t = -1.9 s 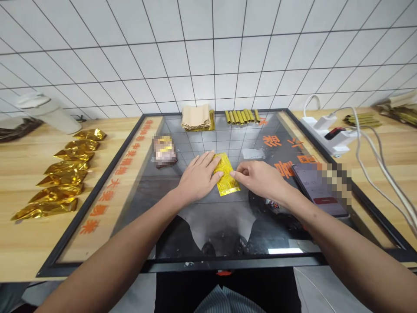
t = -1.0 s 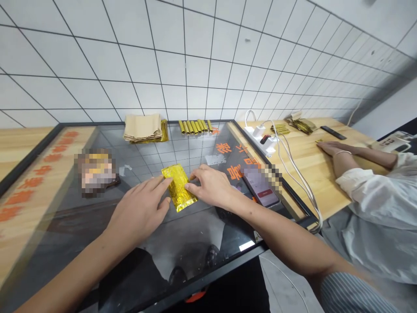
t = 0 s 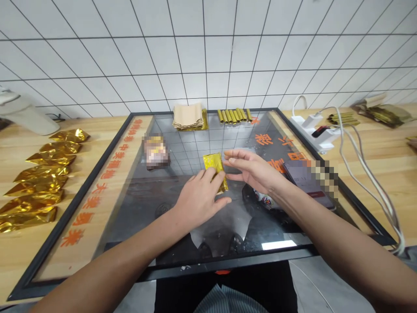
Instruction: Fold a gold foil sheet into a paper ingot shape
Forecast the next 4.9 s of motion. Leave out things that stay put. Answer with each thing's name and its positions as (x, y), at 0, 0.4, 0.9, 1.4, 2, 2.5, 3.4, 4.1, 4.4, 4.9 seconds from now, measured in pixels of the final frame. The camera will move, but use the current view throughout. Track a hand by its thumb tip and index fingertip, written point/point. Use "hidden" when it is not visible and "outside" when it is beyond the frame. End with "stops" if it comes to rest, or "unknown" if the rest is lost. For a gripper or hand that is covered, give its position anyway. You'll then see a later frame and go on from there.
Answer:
gold foil sheet: (216, 170) (214, 159) (226, 166) (225, 165) (214, 155) (215, 159) (214, 166) (214, 167) (223, 170) (207, 165)
left hand: (228, 197)/(223, 179) (198, 167)/(205, 153) (212, 172)/(213, 152) (209, 188)/(226, 175) (213, 177)/(213, 158) (202, 178)/(210, 163) (197, 173)/(211, 157) (203, 164)/(202, 160) (215, 176)/(220, 167) (218, 189)/(220, 167)
right hand: (228, 161)/(226, 155) (230, 157)/(229, 147) (232, 159)/(231, 147) (234, 154)/(236, 139) (220, 176)/(217, 152) (224, 170)/(219, 171) (230, 169)/(222, 171) (242, 161)/(225, 159) (242, 155)/(229, 148) (210, 191)/(211, 165)

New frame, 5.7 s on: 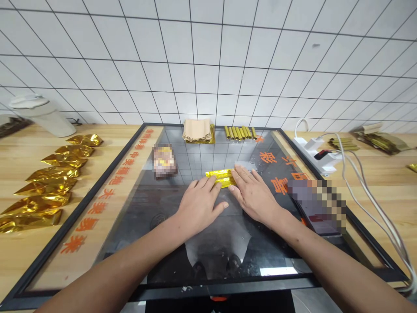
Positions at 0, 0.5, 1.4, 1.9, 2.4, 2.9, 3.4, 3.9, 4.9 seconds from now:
gold foil sheet: (223, 178) (224, 178) (216, 179) (233, 176) (212, 174) (216, 172) (218, 176) (225, 175) (222, 177)
left hand: (226, 203)/(220, 188) (226, 204)/(221, 189) (251, 179)/(238, 167) (241, 186)/(232, 173) (235, 187)/(231, 171) (232, 189)/(226, 172) (216, 183)/(212, 170) (224, 180)/(222, 168) (215, 183)/(212, 168)
right hand: (230, 187)/(230, 171) (225, 189)/(228, 173) (231, 191)/(225, 169) (240, 185)/(238, 170) (230, 173)/(227, 158) (226, 178)/(226, 167) (225, 180)/(226, 166) (226, 180)/(226, 167) (232, 180)/(233, 167)

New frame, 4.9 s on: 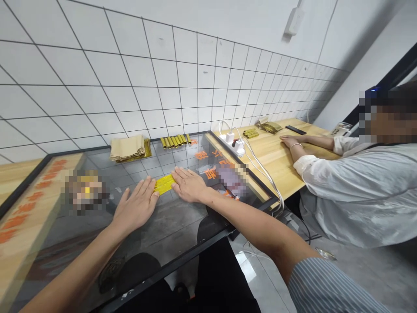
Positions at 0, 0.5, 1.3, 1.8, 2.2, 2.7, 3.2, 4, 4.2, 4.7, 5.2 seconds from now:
gold foil sheet: (164, 184) (164, 186) (170, 179) (170, 181) (162, 184) (165, 187) (167, 188) (166, 185) (167, 183) (166, 185) (168, 188)
left hand: (156, 192)/(154, 180) (156, 193)/(157, 182) (167, 200)/(169, 183) (171, 198)/(169, 185) (155, 189)/(160, 184) (148, 198)/(165, 190) (150, 201)/(168, 193) (166, 207)/(170, 189) (169, 207)/(169, 187) (161, 200)/(168, 188) (163, 203)/(172, 195)
right hand: (173, 184)/(173, 172) (175, 186)/(175, 174) (162, 201)/(164, 183) (182, 181)/(183, 170) (178, 185)/(169, 182) (181, 183)/(171, 185) (181, 184)/(170, 185) (174, 184)/(170, 186) (173, 183)/(171, 184) (173, 184)/(170, 185) (177, 185)/(172, 187)

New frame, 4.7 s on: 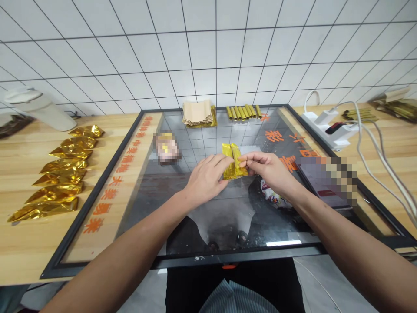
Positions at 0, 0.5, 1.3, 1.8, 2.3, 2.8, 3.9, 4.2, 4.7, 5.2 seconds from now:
left hand: (225, 176)/(234, 165) (227, 179)/(235, 173) (230, 180)/(236, 174) (229, 180)/(234, 177) (229, 181)/(234, 178) (229, 182)/(231, 177) (228, 173)/(228, 179) (229, 172)/(226, 180) (228, 172)/(224, 180) (224, 172)/(221, 178)
right hand: (244, 163)/(239, 163) (246, 166)/(239, 166) (242, 182)/(235, 175) (242, 178)/(236, 178) (240, 177)/(234, 178) (239, 177)/(235, 179) (237, 174)/(238, 178) stops

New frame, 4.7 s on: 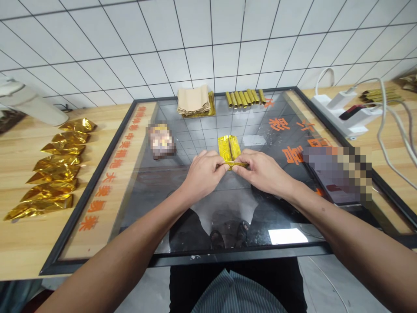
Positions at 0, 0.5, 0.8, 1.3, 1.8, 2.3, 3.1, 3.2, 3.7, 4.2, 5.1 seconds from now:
left hand: (226, 165)/(222, 175) (223, 166)/(220, 173) (222, 167)/(219, 175) (222, 167)/(219, 173) (220, 168)/(220, 173) (220, 168)/(219, 171) (227, 172)/(224, 178) (229, 175)/(226, 179) (229, 178)/(228, 181) (228, 178)/(230, 177) (228, 179)/(234, 171)
right hand: (234, 167)/(238, 172) (233, 166)/(237, 171) (234, 165)/(237, 170) (234, 165)/(236, 169) (234, 165)/(236, 168) (234, 165)/(236, 168) (234, 165)/(235, 170) (234, 165)/(236, 170) (233, 165)/(234, 168) (245, 163)/(249, 168) (243, 163)/(246, 168)

